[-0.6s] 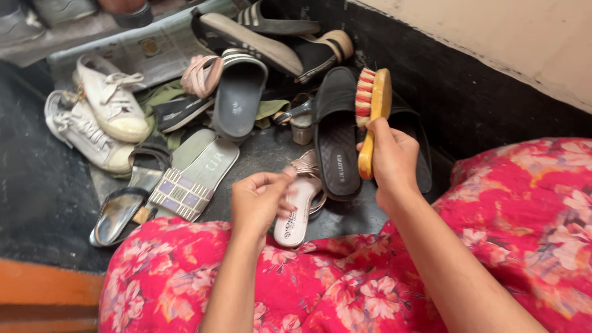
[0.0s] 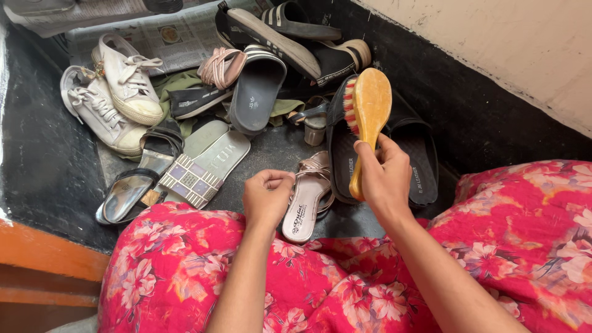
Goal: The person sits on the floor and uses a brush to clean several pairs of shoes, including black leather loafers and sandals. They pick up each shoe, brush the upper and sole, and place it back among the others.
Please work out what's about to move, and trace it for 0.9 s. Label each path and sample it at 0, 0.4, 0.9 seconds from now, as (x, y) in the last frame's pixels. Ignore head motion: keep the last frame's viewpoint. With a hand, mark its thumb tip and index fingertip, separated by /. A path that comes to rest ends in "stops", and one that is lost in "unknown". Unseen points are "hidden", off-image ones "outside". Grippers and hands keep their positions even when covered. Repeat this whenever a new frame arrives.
wooden shoe brush with red and white bristles: (367, 120) (388, 97) (413, 98)
left hand: (292, 177)/(291, 179) (300, 172)/(290, 151) (305, 168)/(300, 172)
right hand: (360, 144)/(365, 139) (377, 135)/(386, 122) (399, 126)/(405, 122)

